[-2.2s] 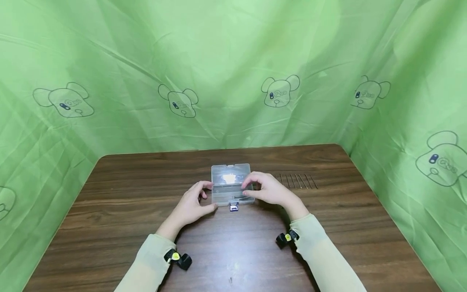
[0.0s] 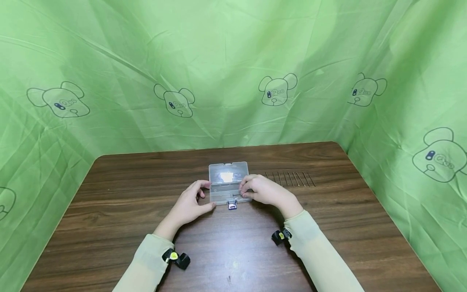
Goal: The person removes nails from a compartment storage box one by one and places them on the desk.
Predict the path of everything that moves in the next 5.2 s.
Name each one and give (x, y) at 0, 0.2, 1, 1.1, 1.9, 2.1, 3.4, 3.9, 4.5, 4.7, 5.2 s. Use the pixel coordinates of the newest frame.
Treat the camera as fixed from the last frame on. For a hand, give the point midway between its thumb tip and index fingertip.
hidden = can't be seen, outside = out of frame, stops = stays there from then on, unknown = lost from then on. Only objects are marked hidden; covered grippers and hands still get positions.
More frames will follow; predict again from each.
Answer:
thin metal nail: hidden hidden hidden hidden (241, 184) (242, 181) (285, 196) (285, 197) (286, 200) (286, 200) hidden
right hand: (241, 197) (241, 197) (242, 197) (241, 197) (242, 188) (246, 186) (286, 199) (285, 199) (284, 193) (274, 189) (243, 188)

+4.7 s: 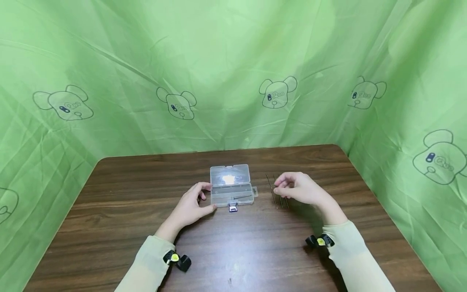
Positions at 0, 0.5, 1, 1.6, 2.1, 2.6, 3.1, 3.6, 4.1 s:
right hand: (275, 190) (244, 190) (239, 200) (239, 202) (240, 201) (240, 202) (239, 202) (239, 200) (239, 197)

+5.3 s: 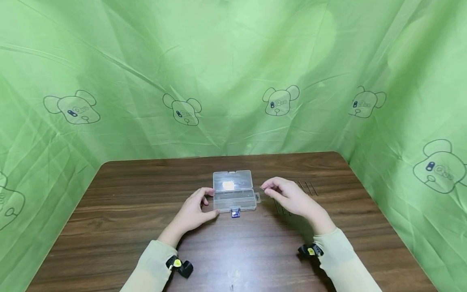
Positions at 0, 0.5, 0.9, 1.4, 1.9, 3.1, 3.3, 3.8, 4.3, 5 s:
thin metal nail: (261, 188) (290, 191) (295, 203) (295, 205) (295, 204) hidden hidden hidden hidden hidden
right hand: (264, 191) (290, 190) (296, 200) (294, 204) (293, 204) (267, 190) (253, 187) (240, 194) (240, 205) (239, 205)

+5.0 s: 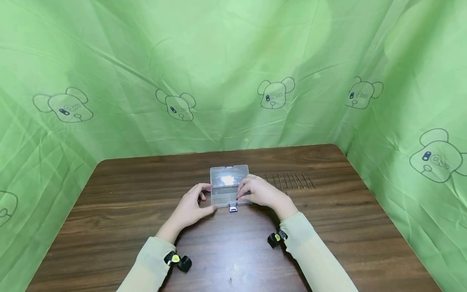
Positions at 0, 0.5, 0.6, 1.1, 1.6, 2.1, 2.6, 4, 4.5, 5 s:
thin metal nail: hidden hidden hidden hidden hidden hidden hidden (238, 197) (242, 188) (279, 185)
right hand: (237, 202) (237, 202) (237, 203) (237, 202) (237, 201) (239, 201) (239, 202) (237, 201) (242, 190) (279, 184)

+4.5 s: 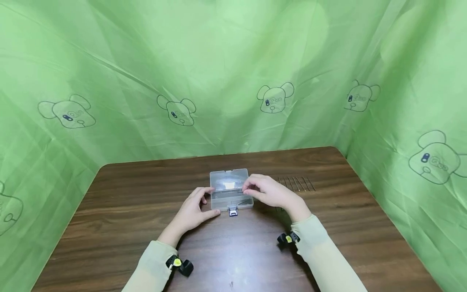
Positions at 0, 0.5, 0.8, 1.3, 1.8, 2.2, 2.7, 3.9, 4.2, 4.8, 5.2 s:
thin metal nail: (243, 191) (279, 188) (295, 190) (300, 201) stops
right hand: (243, 193) (280, 187) (294, 190) (298, 200) (300, 204) (301, 202) (294, 194) (242, 200) (241, 204) stops

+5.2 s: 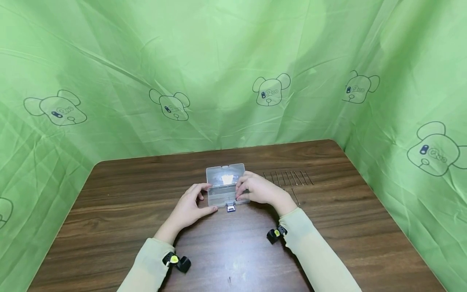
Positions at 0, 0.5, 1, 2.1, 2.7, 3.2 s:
thin metal nail: (239, 198) (240, 197) (240, 194) (258, 190) (297, 187) (302, 194)
right hand: (236, 200) (237, 199) (236, 196) (258, 192) (298, 189) (301, 196)

